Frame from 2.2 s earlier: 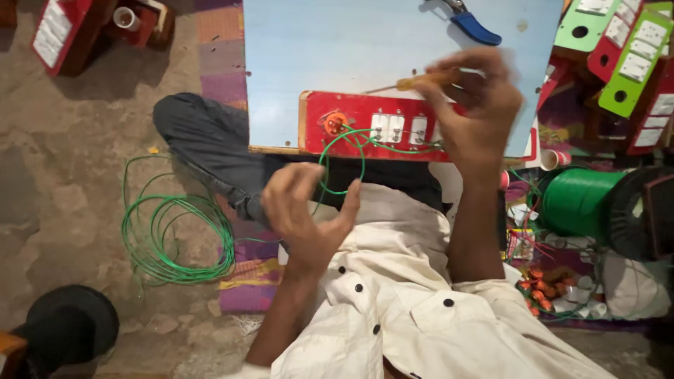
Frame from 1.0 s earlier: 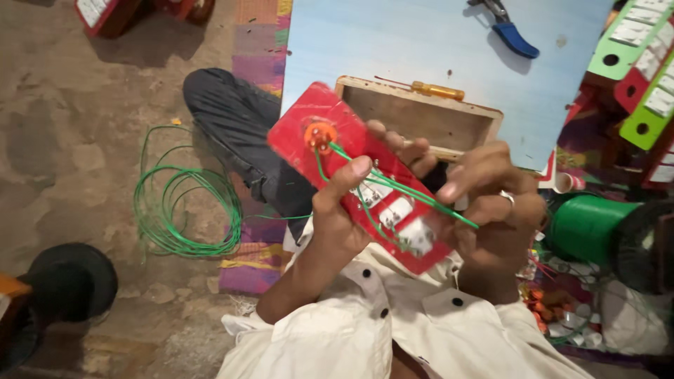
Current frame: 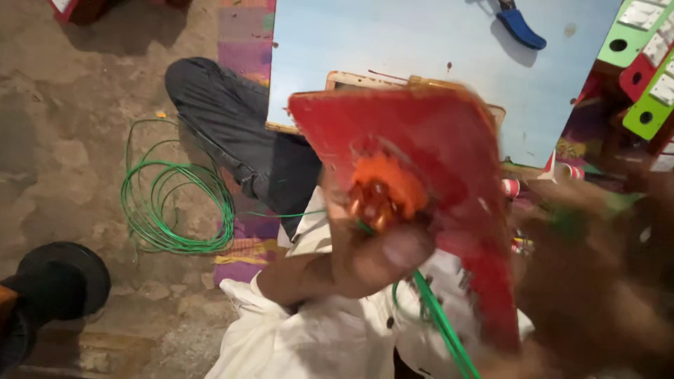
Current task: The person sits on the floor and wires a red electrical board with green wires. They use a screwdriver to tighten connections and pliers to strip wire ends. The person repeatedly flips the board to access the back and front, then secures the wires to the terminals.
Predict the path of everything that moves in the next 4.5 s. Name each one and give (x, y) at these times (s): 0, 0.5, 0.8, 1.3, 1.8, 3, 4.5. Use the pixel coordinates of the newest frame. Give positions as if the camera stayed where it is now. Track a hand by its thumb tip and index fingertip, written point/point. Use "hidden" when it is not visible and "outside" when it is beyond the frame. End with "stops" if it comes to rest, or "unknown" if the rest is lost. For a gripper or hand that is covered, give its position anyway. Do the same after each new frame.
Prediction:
red switchboard panel with green wiring: (427, 211) (465, 75) (473, 80) (475, 84) (444, 81) (460, 95) (438, 106)
wooden switchboard box: (411, 95) (411, 95) (411, 95) (411, 95) (411, 95) (468, 96) (445, 108)
left hand: (415, 225)/(429, 147) (426, 116)/(430, 102) (416, 109)/(430, 90) (421, 108)/(434, 98) (416, 127)/(414, 115) (467, 125)/(453, 74) (446, 135)/(432, 74)
right hand: (471, 334)/(485, 260) (454, 104)/(519, 64) (466, 113)/(525, 75) (457, 113)/(522, 76) (434, 137)/(487, 75) unknown

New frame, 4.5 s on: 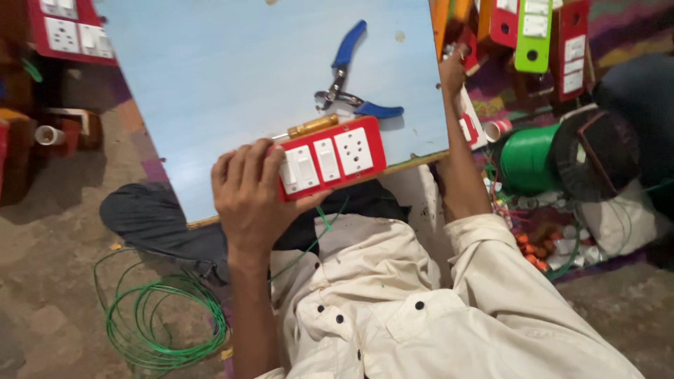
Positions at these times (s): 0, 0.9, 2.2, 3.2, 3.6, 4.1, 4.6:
red switchboard panel with green wiring: (309, 165) (249, 223) (316, 166) hidden hidden outside outside
wooden switchboard box: (309, 168) (264, 213) (312, 167) (51, 278) (60, 307) outside outside
red switchboard panel with round hole: hidden hidden (583, 99) (324, 186) (311, 187) (305, 198) (297, 201)
wooden switchboard box: hidden hidden (480, 92) (321, 129) stops
left hand: (324, 188)/(277, 152) (295, 219)/(241, 180) (328, 181)/(275, 145) (44, 285)/(63, 252) (28, 309)/(59, 282) (37, 250)/(52, 231) (218, 246)/(184, 189)
right hand: (434, 35)/(466, 29) (414, 111)/(453, 102) (514, 167)/(583, 102) (351, 192)/(317, 163) (337, 196)/(316, 168) (331, 213)/(309, 170) (319, 236)/(301, 167)

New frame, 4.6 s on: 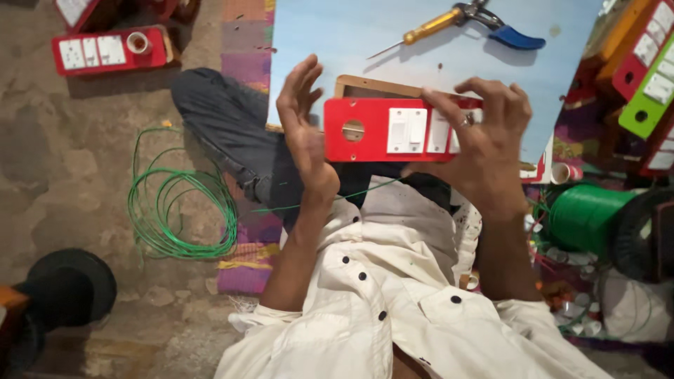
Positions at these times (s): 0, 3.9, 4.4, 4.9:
red switchboard panel with round hole: (405, 130) (480, 106) (472, 105) (457, 101)
left hand: (336, 129)/(319, 63) (427, 90)/(422, 79) (415, 94)/(414, 79) (403, 80)/(405, 66)

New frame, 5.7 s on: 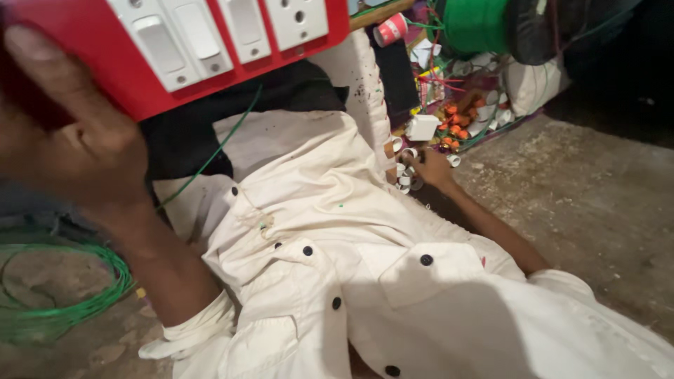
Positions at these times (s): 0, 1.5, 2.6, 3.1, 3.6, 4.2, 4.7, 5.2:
red switchboard panel with round hole: (179, 42) (217, 160) (255, 269) (274, 336) (348, 314) (335, 275) (338, 281) (325, 254)
orange bulb holder base: hidden (242, 229) (229, 199) (227, 235) (315, 216) (280, 187) (290, 194) (301, 191)
white bulb holder collar: hidden (384, 239) (315, 193) (309, 234) (358, 217) (321, 185) (340, 214) (327, 161)
left hand: (37, 33)/(61, 46) (226, 258)/(238, 217) (216, 259)/(190, 267) (224, 312)/(207, 292) (319, 274)/(356, 249) (296, 239)/(313, 199) (299, 248)/(326, 210) (304, 242)/(341, 202)
right hand: (401, 153)/(410, 155) (290, 291)/(216, 225) (304, 253)/(246, 167) (297, 283)/(250, 190) (402, 178)/(338, 174) (313, 209)/(287, 157) (332, 231)/(324, 204) (322, 182)/(321, 147)

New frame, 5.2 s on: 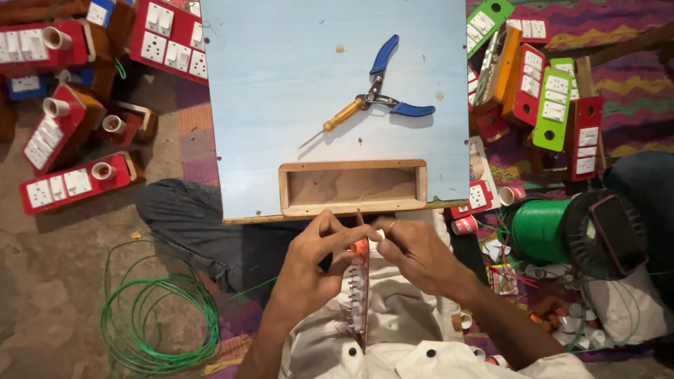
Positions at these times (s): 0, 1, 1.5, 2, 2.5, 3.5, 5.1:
red switchboard panel with round hole: (360, 284) (363, 294) (360, 297) (349, 307) (367, 187) (349, 178) (349, 178)
orange bulb holder base: (358, 247) (369, 254) (361, 260) (340, 274) (312, 192) (303, 183) (303, 183)
white bulb holder collar: (376, 240) (387, 251) (378, 257) (358, 259) hidden hidden hidden
long coiled green wire: (160, 321) (160, 321) (160, 321) (160, 321) (160, 321) (163, 312) (163, 302)
left hand: (352, 260)/(372, 227) (358, 271)/(389, 239) (357, 280)/(380, 247) (336, 286)/(346, 260) (320, 194)/(284, 173) (374, 234)/(375, 227) (372, 188)/(361, 182)
right hand: (369, 242)/(376, 239) (407, 266)/(401, 237) (386, 265)/(382, 246) (358, 310)/(355, 265) (415, 179)/(420, 164) unknown

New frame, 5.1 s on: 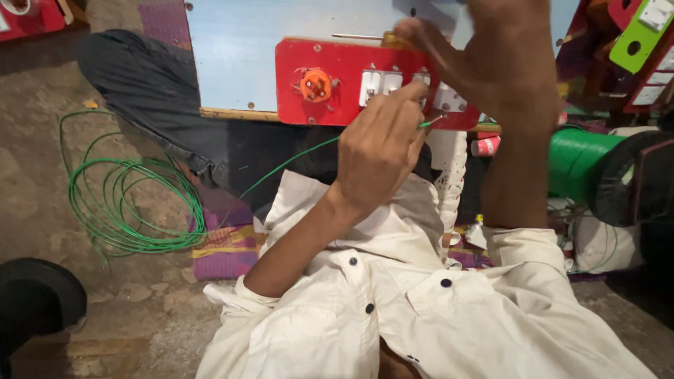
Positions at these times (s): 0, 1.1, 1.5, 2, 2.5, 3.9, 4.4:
yellow-handled screwdriver: hidden (497, 127) (500, 135) (493, 126) (490, 127) (364, 50) (364, 50)
long coiled green wire: (137, 203) (154, 191) (155, 190) (154, 193) (153, 198) (131, 218) (136, 219)
left hand: (428, 118)/(416, 109) (451, 115)/(447, 98) (436, 132)/(430, 117) (413, 127)/(429, 104) (420, 125)/(435, 99) (463, 118)/(460, 74) (399, 142)/(393, 126)

